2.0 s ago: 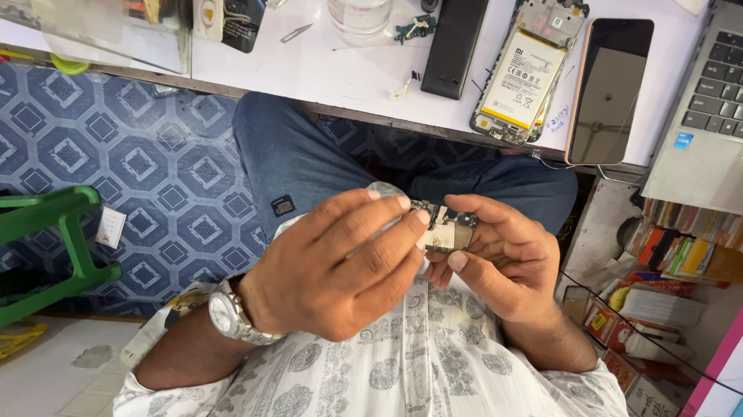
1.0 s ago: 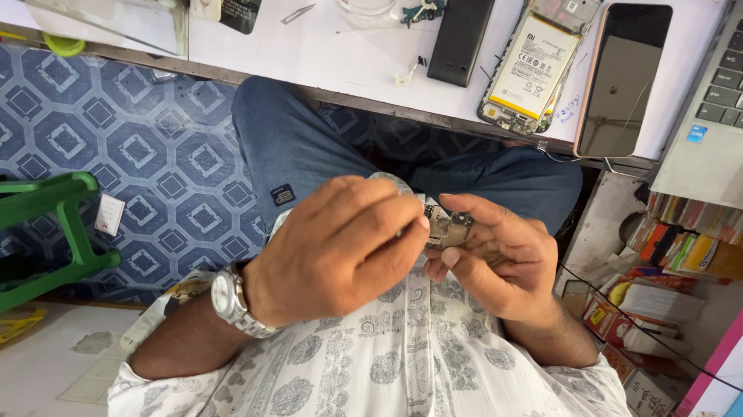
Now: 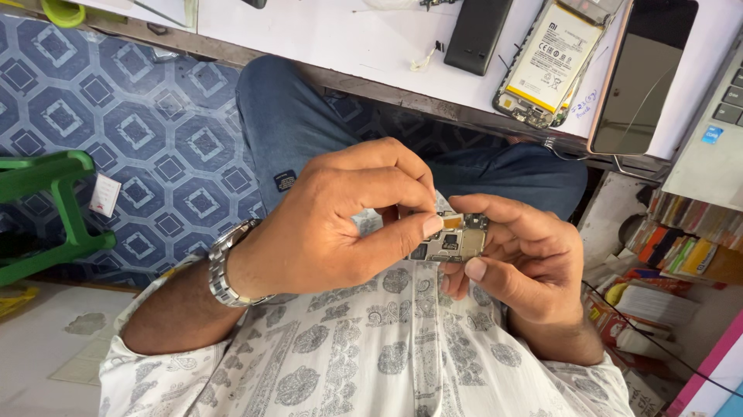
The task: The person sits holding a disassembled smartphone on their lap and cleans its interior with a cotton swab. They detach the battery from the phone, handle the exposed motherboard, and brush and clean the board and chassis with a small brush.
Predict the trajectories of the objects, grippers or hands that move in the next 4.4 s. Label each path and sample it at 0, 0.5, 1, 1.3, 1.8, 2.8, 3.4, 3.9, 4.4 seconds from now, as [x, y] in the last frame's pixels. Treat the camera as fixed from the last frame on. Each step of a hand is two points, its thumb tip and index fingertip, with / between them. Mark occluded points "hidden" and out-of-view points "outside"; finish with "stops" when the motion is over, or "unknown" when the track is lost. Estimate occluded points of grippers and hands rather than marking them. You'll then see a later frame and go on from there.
smartphone motherboard: [450, 237] [449, 240] [457, 246] [467, 241] [466, 254] [465, 231] [466, 235] [464, 238] [464, 248]
left hand: [432, 226]/[431, 220] [439, 223]/[425, 223] [432, 247]/[444, 182] [426, 302]/[439, 195] [420, 316]/[441, 217] [427, 312]/[432, 184] [433, 306]/[443, 188] [430, 310]/[447, 192] [431, 322]/[447, 202]
right hand: [474, 263]/[462, 201] [470, 265]/[459, 205] [488, 273]/[475, 205] [498, 269]/[495, 193] [498, 287]/[505, 204] [485, 271]/[481, 251] [482, 274]/[480, 248] [479, 275]/[475, 249] [479, 286]/[479, 255]

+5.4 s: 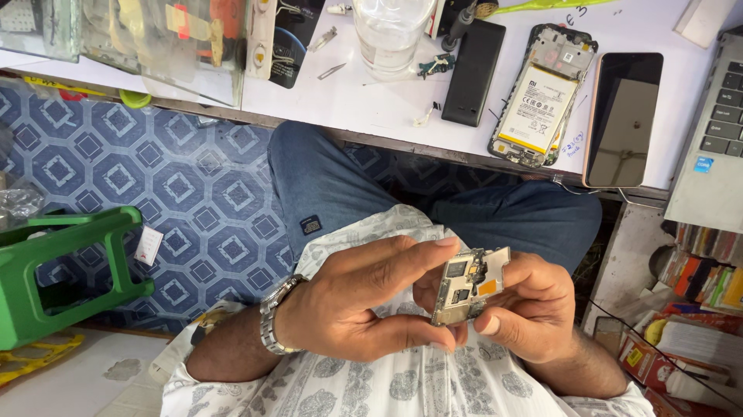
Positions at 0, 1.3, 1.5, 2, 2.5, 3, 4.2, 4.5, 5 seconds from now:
smartphone motherboard: [468, 285] [466, 277] [466, 276] [467, 276] [466, 270] [444, 266] [436, 263] stops
left hand: [440, 357]/[448, 245] [440, 347]/[441, 238] [438, 348]/[438, 237] [444, 344]/[446, 232] [439, 318]/[446, 235] [423, 294]/[448, 229] [412, 282]/[448, 225] [411, 285]/[442, 230] [410, 289]/[444, 228]
right hand: [488, 324]/[486, 292] [490, 317]/[481, 287] [489, 316]/[479, 288] [518, 285]/[502, 256] [496, 265]/[495, 256] [472, 256]/[474, 243] [472, 252]/[466, 249] stops

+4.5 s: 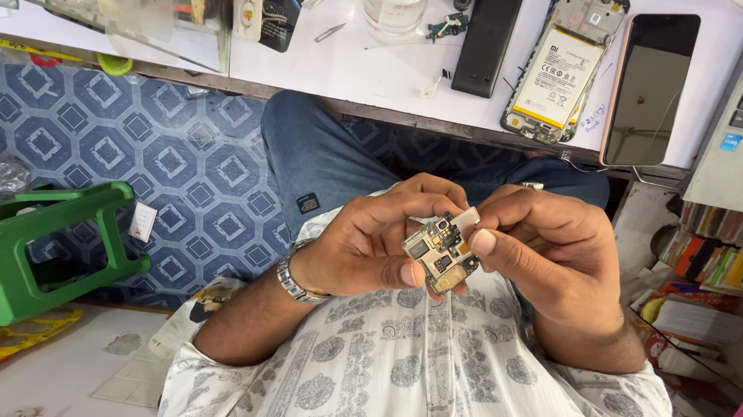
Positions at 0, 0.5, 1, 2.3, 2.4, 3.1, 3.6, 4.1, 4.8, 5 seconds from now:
smartphone motherboard: [443, 249] [443, 253] [443, 249] [456, 238] [456, 237] [454, 232] [459, 235] [448, 237] [454, 278] [455, 308]
left hand: [417, 271]/[451, 212] [416, 275]/[454, 210] [417, 277]/[451, 204] [428, 282]/[434, 197] [427, 279]/[435, 202] [425, 275]/[427, 200] [428, 278]/[431, 203] [421, 277]/[420, 204] [428, 321]/[423, 246] [425, 355]/[417, 278]
right hand: [484, 236]/[475, 233] [481, 242]/[476, 235] [512, 240]/[486, 234] [496, 261]/[484, 262] [498, 259]/[484, 262] [507, 255]/[493, 261] [431, 159]/[444, 161] [417, 150]/[426, 151] [462, 226]/[468, 213] [516, 313]/[535, 311]

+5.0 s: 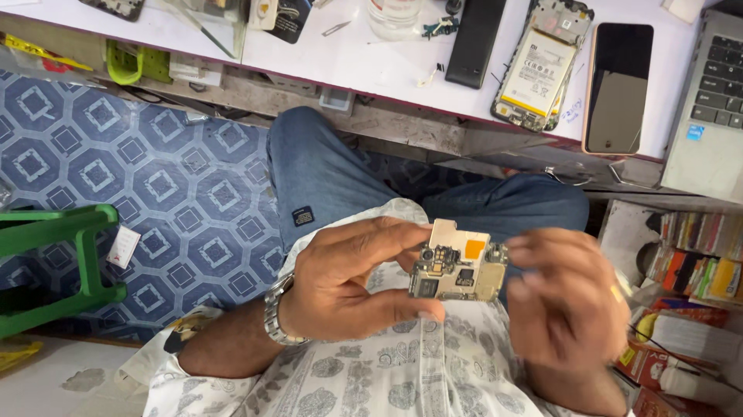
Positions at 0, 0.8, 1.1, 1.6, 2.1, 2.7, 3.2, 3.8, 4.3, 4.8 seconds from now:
smartphone motherboard: [459, 264] [466, 319] [471, 316] [473, 313] [466, 262] [459, 241] [456, 235] [462, 247] [450, 243] [431, 237]
left hand: [429, 320]/[421, 231] [430, 384]/[431, 281] [435, 377]/[440, 279] [441, 363]/[454, 269] [425, 267]/[433, 241] [425, 234]/[430, 223] [418, 227]/[432, 216] [422, 237]/[441, 207] [417, 259]/[435, 214] [398, 238]/[429, 205]
right hand: [517, 276]/[536, 272] [459, 355]/[489, 340] [452, 337]/[480, 345] [518, 344]/[491, 326] [476, 296]/[469, 291] [462, 273]/[454, 265] [463, 266]/[454, 258] [476, 276]/[452, 261] [471, 276]/[449, 266] [493, 244]/[503, 228]

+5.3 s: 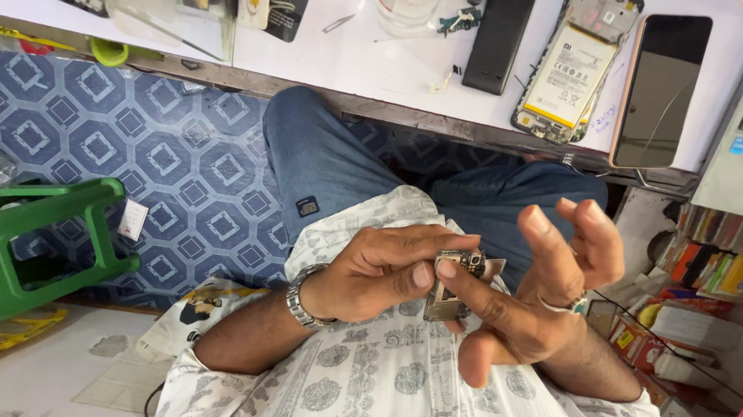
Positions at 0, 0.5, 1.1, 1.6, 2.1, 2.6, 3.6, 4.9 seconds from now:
smartphone motherboard: [457, 284] [461, 287] [424, 272] [381, 267] [419, 263] [459, 295] [450, 286] [436, 302]
lime-green toothbrush: hidden outside outside outside [683, 132] [530, 268] [519, 228] [499, 264]
left hand: [427, 280]/[461, 249] [434, 270]/[476, 245] [387, 249]/[439, 227] [344, 251]/[390, 223] [375, 247]/[428, 210] [432, 266]/[483, 249] [392, 314]/[453, 236] [398, 331]/[460, 255]
right hand: [473, 392]/[446, 272] [498, 400]/[454, 272] outside outside [678, 145]/[690, 134] [530, 255]/[537, 246] [483, 255]/[481, 259] [466, 284]/[485, 268]

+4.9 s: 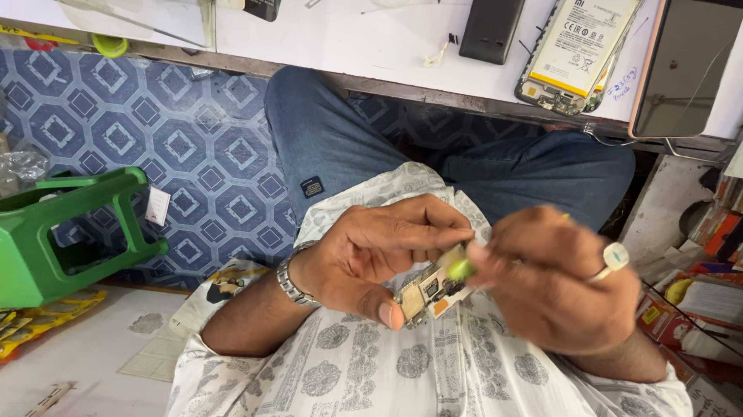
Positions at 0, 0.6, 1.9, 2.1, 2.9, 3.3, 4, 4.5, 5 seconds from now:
smartphone motherboard: [430, 291] [430, 289] [458, 317] [464, 319] [459, 337] [464, 346] [470, 329] [462, 315] [456, 316]
lime-green toothbrush: [493, 253] [543, 245] [553, 250] [584, 226] [557, 262] [567, 243] [590, 197] [557, 266] [561, 262]
left hand: [390, 321]/[456, 242] [381, 320]/[459, 236] [417, 332]/[492, 271] [414, 339]/[494, 284] [416, 335]/[486, 302] [428, 350]/[486, 328] [427, 330]/[500, 291] [422, 322]/[498, 268] [410, 333]/[488, 267]
right hand: [462, 271]/[478, 257] [513, 236]/[533, 226] [488, 320]/[489, 296] [515, 283]/[516, 261] [467, 340]/[480, 339] [512, 354]/[479, 332] [517, 248]/[510, 230] [497, 311]/[519, 297] [471, 311]/[511, 317]

